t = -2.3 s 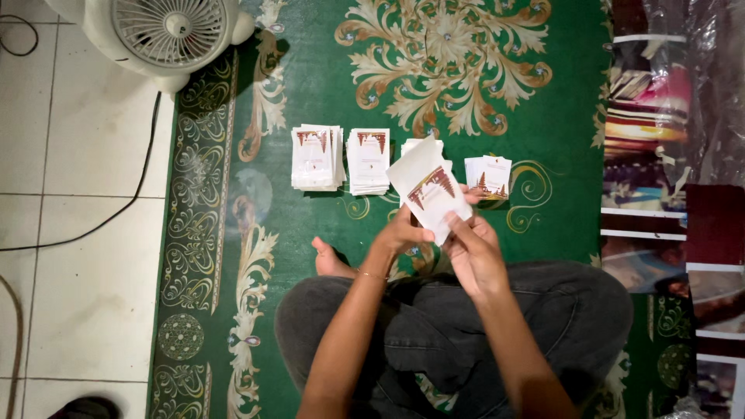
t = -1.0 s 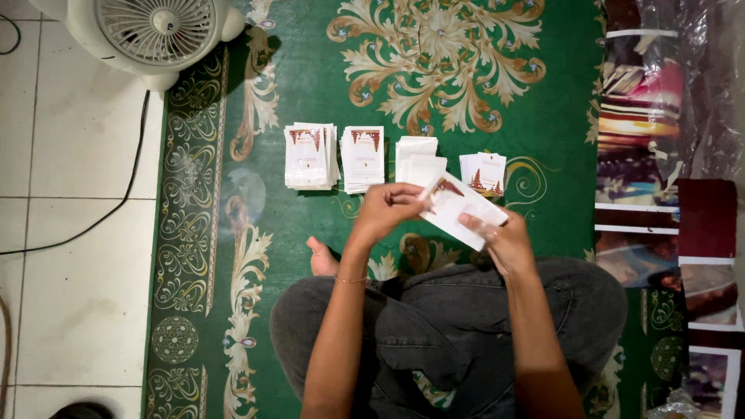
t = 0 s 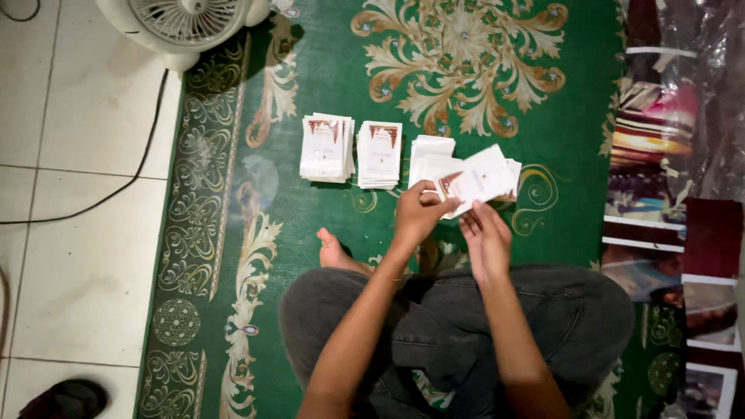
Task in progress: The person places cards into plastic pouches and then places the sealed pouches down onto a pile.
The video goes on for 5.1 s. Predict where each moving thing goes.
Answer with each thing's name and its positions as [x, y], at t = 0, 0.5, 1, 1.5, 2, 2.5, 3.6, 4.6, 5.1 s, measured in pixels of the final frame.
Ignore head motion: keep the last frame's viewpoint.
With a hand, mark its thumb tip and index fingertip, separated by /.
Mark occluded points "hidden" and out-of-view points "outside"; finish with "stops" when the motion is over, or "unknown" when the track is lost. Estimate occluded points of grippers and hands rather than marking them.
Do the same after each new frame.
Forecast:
clear plastic pouch with white backing: [475, 182] [384, 148] stops
white card with brown print: [466, 186] [382, 153] stops
clear plastic pouch with white backing: [435, 170] [435, 170] [435, 170] [446, 190] [458, 193] [471, 178] [474, 185] [483, 216] [482, 203]
left hand: [458, 203]/[443, 193] [328, 165]/[329, 155] [349, 168]/[349, 154] [378, 165]/[383, 155] [438, 195]/[412, 174] [437, 173]/[395, 158] [446, 196]/[439, 202] [461, 241]/[472, 197] [459, 231]/[459, 189]
right hand: [474, 205]/[474, 205] [401, 154]/[402, 151] [450, 188]/[458, 189] [451, 206]/[457, 207] [456, 208]/[460, 205] [463, 191]/[464, 196] [464, 198]/[471, 199] [461, 229]/[450, 219] [516, 182]/[521, 177]

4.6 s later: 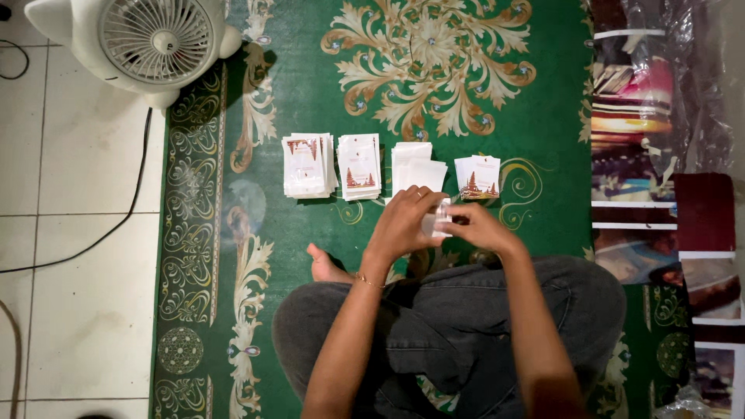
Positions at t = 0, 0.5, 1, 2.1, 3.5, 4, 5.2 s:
clear plastic pouch with white backing: [436, 218] [428, 207] [428, 206] [426, 206] [430, 217] [425, 213] [426, 212]
white card with brown print: [481, 177] [481, 177] [485, 174] [467, 209] [464, 218] [450, 212] [451, 210]
left hand: [440, 242]/[445, 197] [436, 232]/[432, 191] [440, 227]/[430, 182] [443, 231]/[438, 179] [442, 243]/[446, 192] [440, 236]/[440, 182] [441, 234]/[439, 184]
right hand: [440, 230]/[429, 221] [494, 177]/[498, 172] [496, 178]/[507, 174] [470, 222]/[472, 202] [467, 217]/[463, 205] [468, 209]/[470, 204] [473, 209]/[475, 201]

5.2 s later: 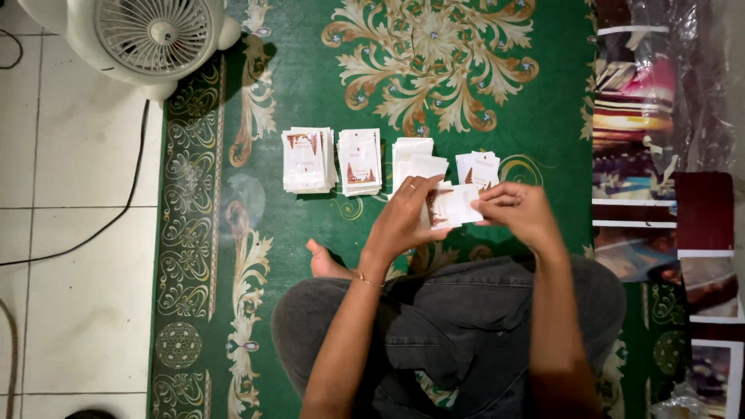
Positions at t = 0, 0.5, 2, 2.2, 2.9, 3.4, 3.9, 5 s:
clear plastic pouch with white backing: [428, 209] [431, 210] [441, 169] [447, 171] [462, 195] [452, 185] [454, 204] [358, 158]
white card with brown print: [454, 207] [447, 210] [456, 186] [459, 185] [459, 192] [447, 183] [447, 204] [351, 154]
left hand: [444, 231]/[442, 181] [446, 241]/[443, 188] [431, 190]/[429, 186] [439, 194]/[434, 188] [433, 188]/[427, 179] [419, 184]/[413, 174] [439, 212]/[429, 206] [323, 170]/[316, 157]
right hand: [476, 207]/[477, 199] [464, 214]/[466, 205] [451, 198]/[459, 188] [453, 193]/[460, 181] [450, 200]/[462, 187] [472, 192]/[472, 187] [474, 208]/[478, 198] [380, 164]/[382, 158]

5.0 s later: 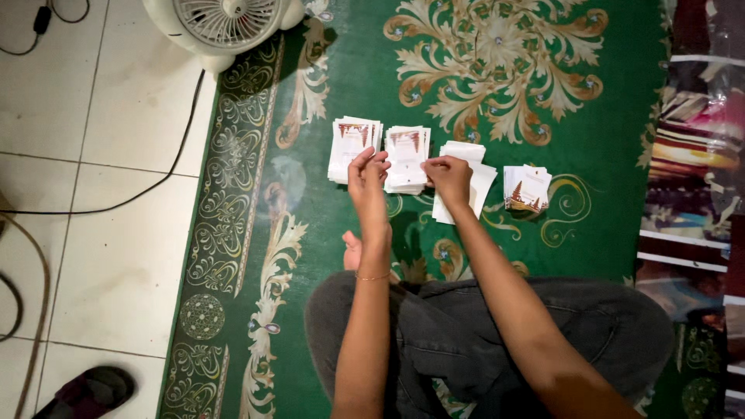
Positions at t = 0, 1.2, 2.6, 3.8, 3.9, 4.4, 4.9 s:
clear plastic pouch with white backing: [406, 157] [424, 166] stops
white card with brown print: [405, 152] [424, 161] stops
clear plastic pouch with white backing: [468, 192] [488, 199] [493, 196] [500, 228] [506, 233] [504, 231] [492, 257]
left hand: [378, 165]/[371, 152] [470, 219]/[469, 203] [481, 209]/[477, 206] [502, 245]/[499, 215] [507, 240]/[506, 223] [507, 241]/[504, 227] [504, 244]/[496, 252]
right hand: [425, 166]/[428, 160] [477, 205]/[480, 202] [484, 205]/[481, 204] [500, 242]/[493, 233] [495, 248]/[492, 233] [494, 238]/[495, 237] [498, 261]/[488, 254]

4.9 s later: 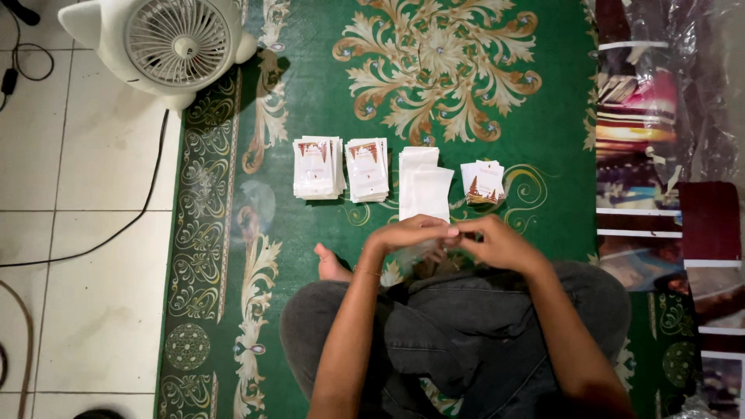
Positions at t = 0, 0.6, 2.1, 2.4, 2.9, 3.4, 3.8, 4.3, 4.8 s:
clear plastic pouch with white backing: [431, 242] [430, 176] [407, 169] [404, 168] [399, 168] [397, 168] [404, 167] stops
white card with brown print: [487, 183] [487, 183] [487, 183] [490, 183] [506, 175] [457, 221] [449, 208] [457, 210] [458, 211]
left hand: [455, 232]/[452, 241] [421, 190]/[420, 162] [411, 196]/[431, 170] [400, 192]/[427, 165] [393, 192]/[421, 164] [392, 194]/[422, 167] [401, 203]/[432, 165] [408, 211]/[439, 166] [409, 212]/[439, 167]
right hand: [451, 249]/[441, 244] [463, 204]/[456, 179] [495, 179]/[512, 168] [495, 184]/[511, 174] [512, 176]/[525, 171] [459, 226]/[460, 202] [454, 216]/[460, 193] [461, 216]/[469, 195] [462, 216]/[470, 195]

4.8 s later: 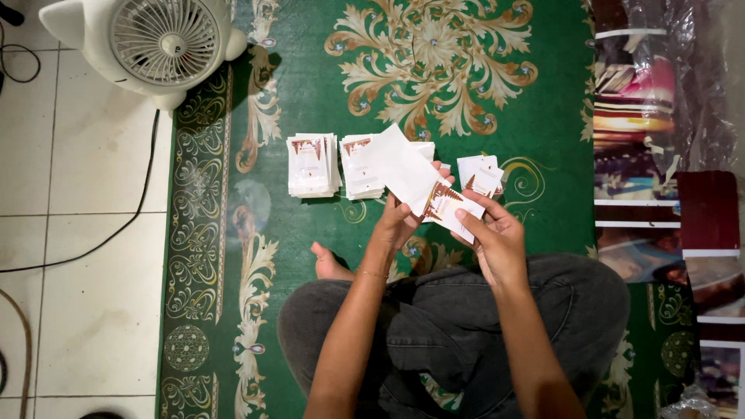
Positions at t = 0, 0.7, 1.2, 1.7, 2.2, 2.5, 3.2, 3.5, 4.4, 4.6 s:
left hand: [405, 210]/[436, 163] [407, 210]/[436, 164] [421, 222]/[438, 165] [424, 222]/[437, 163] [422, 224]/[438, 164] [419, 223]/[437, 164] [427, 221]/[442, 166] [421, 226]/[439, 165] stops
right hand: [459, 213]/[467, 191] [456, 214]/[466, 193] [452, 216]/[467, 195] [432, 235]/[443, 207] [437, 229]/[437, 217] [437, 227]/[433, 216] [439, 224]/[436, 213] [436, 227]/[434, 216] [442, 227]/[434, 219] [442, 227]/[435, 219]

